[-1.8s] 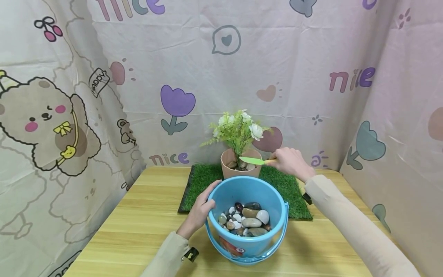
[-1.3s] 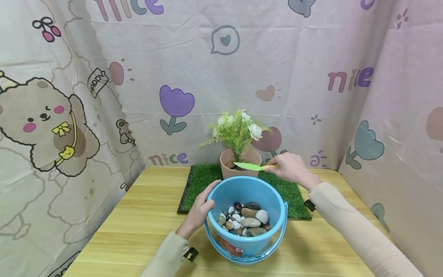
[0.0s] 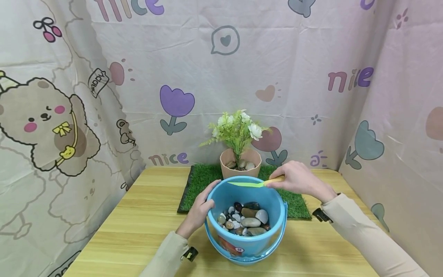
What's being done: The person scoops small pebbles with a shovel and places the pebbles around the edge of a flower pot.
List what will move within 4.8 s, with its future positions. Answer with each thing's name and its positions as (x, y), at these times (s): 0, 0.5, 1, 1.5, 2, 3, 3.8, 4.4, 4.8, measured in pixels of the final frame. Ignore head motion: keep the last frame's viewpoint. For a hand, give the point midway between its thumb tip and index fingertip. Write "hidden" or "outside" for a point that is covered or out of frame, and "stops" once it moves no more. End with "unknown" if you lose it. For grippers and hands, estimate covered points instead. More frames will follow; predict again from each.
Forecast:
green shovel with orange handle: (258, 185) (258, 198) (258, 210) (260, 219) (261, 218) (256, 210) (249, 204) (247, 199) (247, 198)
beige oval pebble: (251, 222) (251, 222) (251, 222) (248, 221) (246, 219) (237, 214) (230, 205) (229, 198) (229, 196)
right hand: (264, 187) (264, 199) (269, 206) (271, 210) (269, 211) (257, 210) (253, 205) (252, 199) (252, 199)

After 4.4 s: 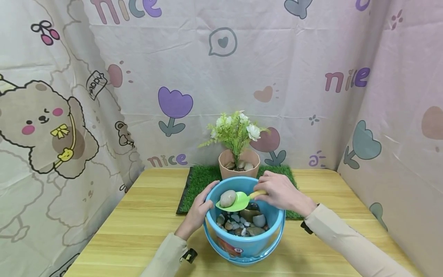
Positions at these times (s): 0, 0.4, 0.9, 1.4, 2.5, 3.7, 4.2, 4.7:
green shovel with orange handle: (245, 199) (245, 198) (245, 199) (245, 197) (259, 184) (257, 158) stops
beige oval pebble: (228, 199) (227, 197) (227, 196) (227, 195) (243, 182) (245, 157) hidden hidden
right hand: (251, 199) (250, 199) (250, 198) (250, 197) (266, 186) (261, 160) stops

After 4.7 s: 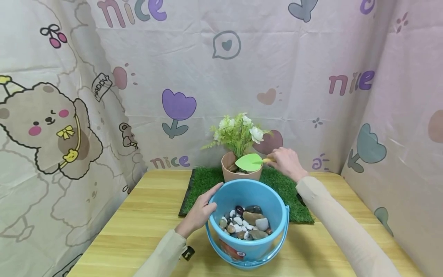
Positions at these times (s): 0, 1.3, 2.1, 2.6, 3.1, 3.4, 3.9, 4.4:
green shovel with orange handle: (259, 162) (259, 167) (259, 175) (260, 190) (260, 194) (260, 199) (264, 215) (266, 222)
right hand: (263, 162) (263, 171) (266, 180) (265, 193) (266, 197) (267, 203) (276, 217) (275, 216)

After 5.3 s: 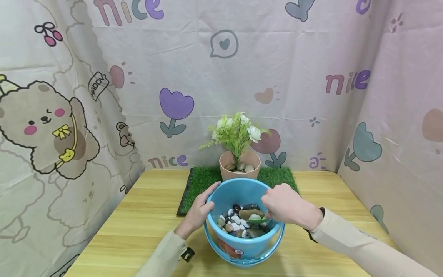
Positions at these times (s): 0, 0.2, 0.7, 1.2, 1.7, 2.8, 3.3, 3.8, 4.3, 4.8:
green shovel with orange handle: (262, 221) (260, 221) (255, 206) (253, 202) (252, 199) stops
flat brown pebble: (249, 214) (247, 212) (241, 198) (237, 196) (233, 192) stops
round white pebble: (255, 218) (251, 217) (244, 202) (241, 200) (237, 197) stops
right hand: (266, 217) (266, 218) (264, 210) (260, 206) (258, 201) stops

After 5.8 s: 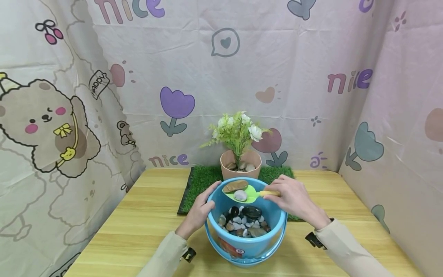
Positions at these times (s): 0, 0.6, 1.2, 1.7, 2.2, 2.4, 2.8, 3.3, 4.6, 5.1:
green shovel with orange handle: (253, 194) (259, 185) (254, 169) (255, 169) (256, 170) (256, 169) (256, 168) (257, 168) (260, 183) (259, 189)
flat brown pebble: (235, 186) (240, 177) (238, 162) (239, 161) hidden hidden hidden hidden hidden hidden
round white pebble: (240, 195) (244, 187) (240, 168) (243, 166) (251, 164) (251, 164) hidden hidden hidden hidden
right hand: (260, 197) (265, 188) (258, 173) (259, 171) (261, 172) (262, 172) (259, 170) (260, 172) (265, 187) (264, 193)

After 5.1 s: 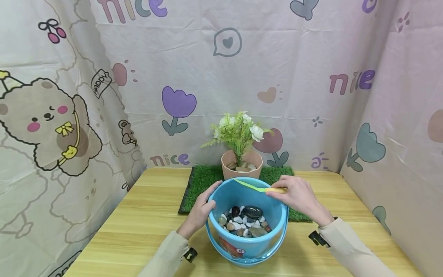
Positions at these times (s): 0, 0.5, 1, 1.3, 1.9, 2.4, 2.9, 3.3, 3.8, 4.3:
green shovel with orange handle: (260, 189) (259, 199) (259, 211) (261, 214) (258, 212) (259, 211) (257, 205) (255, 200) (254, 196) (252, 197)
large dark oval pebble: (253, 212) (253, 212) (253, 212) (253, 212) (252, 206) (250, 208) (244, 201) (237, 197) (232, 192) (229, 193)
right hand: (265, 194) (264, 203) (267, 210) (267, 212) (266, 213) (264, 212) (264, 210) (261, 205) (260, 200) (257, 200)

